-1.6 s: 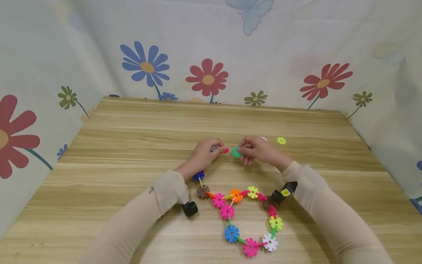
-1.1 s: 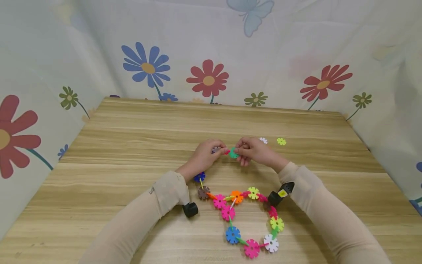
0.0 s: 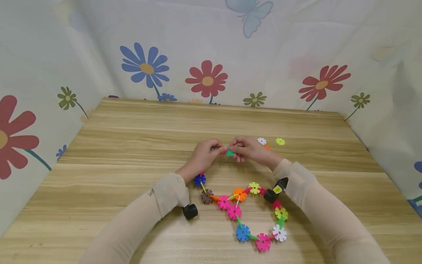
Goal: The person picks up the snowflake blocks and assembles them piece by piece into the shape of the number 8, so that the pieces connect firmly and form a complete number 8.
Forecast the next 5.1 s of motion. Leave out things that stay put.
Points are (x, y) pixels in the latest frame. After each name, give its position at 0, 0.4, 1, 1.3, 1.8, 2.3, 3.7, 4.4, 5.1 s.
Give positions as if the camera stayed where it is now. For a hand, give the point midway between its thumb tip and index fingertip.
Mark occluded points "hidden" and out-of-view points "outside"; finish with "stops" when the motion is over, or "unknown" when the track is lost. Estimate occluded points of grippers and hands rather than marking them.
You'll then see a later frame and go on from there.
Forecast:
teal green snowflake block: (230, 153) (225, 162) (222, 157) stops
yellow snowflake block: (280, 142) (280, 142) (280, 142) (280, 142) (280, 142) (279, 141) (269, 137) (243, 150) (231, 156)
left hand: (222, 148) (224, 150) (222, 157) (222, 156) stops
right hand: (226, 149) (227, 147) (244, 137) (257, 135) (272, 137) (276, 141) (265, 138) (241, 151) (230, 157)

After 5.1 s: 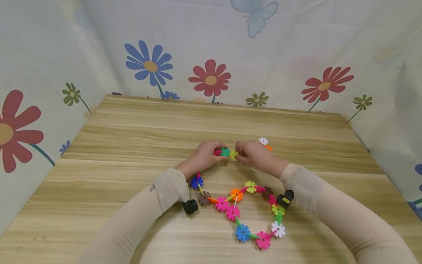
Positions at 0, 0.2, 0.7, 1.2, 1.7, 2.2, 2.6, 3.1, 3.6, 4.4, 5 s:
multicolored snowflake block chain: (231, 198) (231, 199) (234, 198) (237, 193) (237, 193) (237, 193) (237, 193) (237, 193) (237, 193) (239, 194) (242, 193)
teal green snowflake block: (226, 153) (225, 154) (224, 152) (218, 148) stops
yellow snowflake block: (233, 155) (233, 155) (230, 153) (226, 149) (224, 149) (227, 152) (227, 152) (226, 152) (227, 151) (228, 152) (226, 149)
white snowflake block: (264, 141) (264, 141) (264, 141) (264, 141) (264, 141) (263, 140) (263, 141) (256, 139) (242, 149) (235, 152) (233, 150)
right hand: (232, 156) (231, 157) (228, 155) (240, 146) (260, 142) (259, 141) (259, 139) (252, 138) (239, 147) (232, 150) (230, 148)

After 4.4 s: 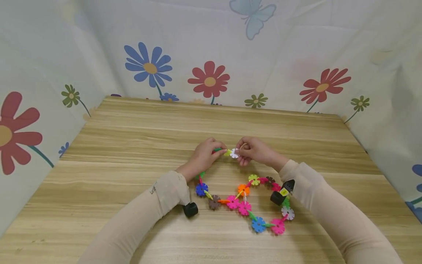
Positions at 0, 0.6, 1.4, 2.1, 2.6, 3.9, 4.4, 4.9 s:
multicolored snowflake block chain: (239, 194) (242, 194) (242, 193) (242, 193) (244, 188) (245, 168) stops
yellow snowflake block: (228, 153) (225, 150) (221, 152) (216, 150) (213, 149) (209, 146) (213, 147) (216, 148)
white snowflake block: (234, 153) (233, 151) (228, 152) (222, 148) (220, 146) (213, 142) (219, 143) (223, 146)
orange snowflake block: hidden hidden hidden (265, 150) (264, 150) (252, 138) (237, 143) (232, 147)
left hand: (222, 151) (224, 150) (224, 151) (219, 148) (216, 147) (210, 143) (216, 144) (220, 147)
right hand: (231, 151) (229, 149) (235, 146) (262, 148) (261, 150) (250, 137) (235, 143) (231, 148)

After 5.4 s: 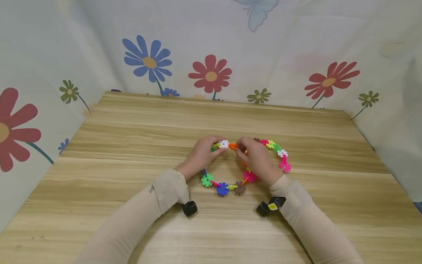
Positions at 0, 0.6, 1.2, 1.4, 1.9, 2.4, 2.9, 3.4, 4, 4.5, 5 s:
orange snowflake block: (233, 146) (231, 147) (229, 150) (229, 150) (228, 150) (230, 154) (232, 158) (235, 160) stops
left hand: (222, 144) (222, 146) (223, 146) (223, 146) (223, 146) (224, 152) (225, 158) (226, 160) stops
right hand: (232, 148) (229, 149) (241, 153) (243, 162) (245, 165) (242, 161) (244, 158) (240, 158) (235, 159) stops

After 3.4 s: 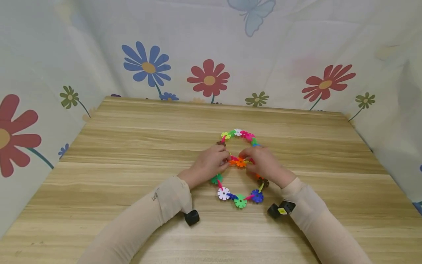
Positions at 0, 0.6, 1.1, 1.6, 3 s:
right hand: (239, 160) (234, 161) (233, 162) (232, 163) (228, 163)

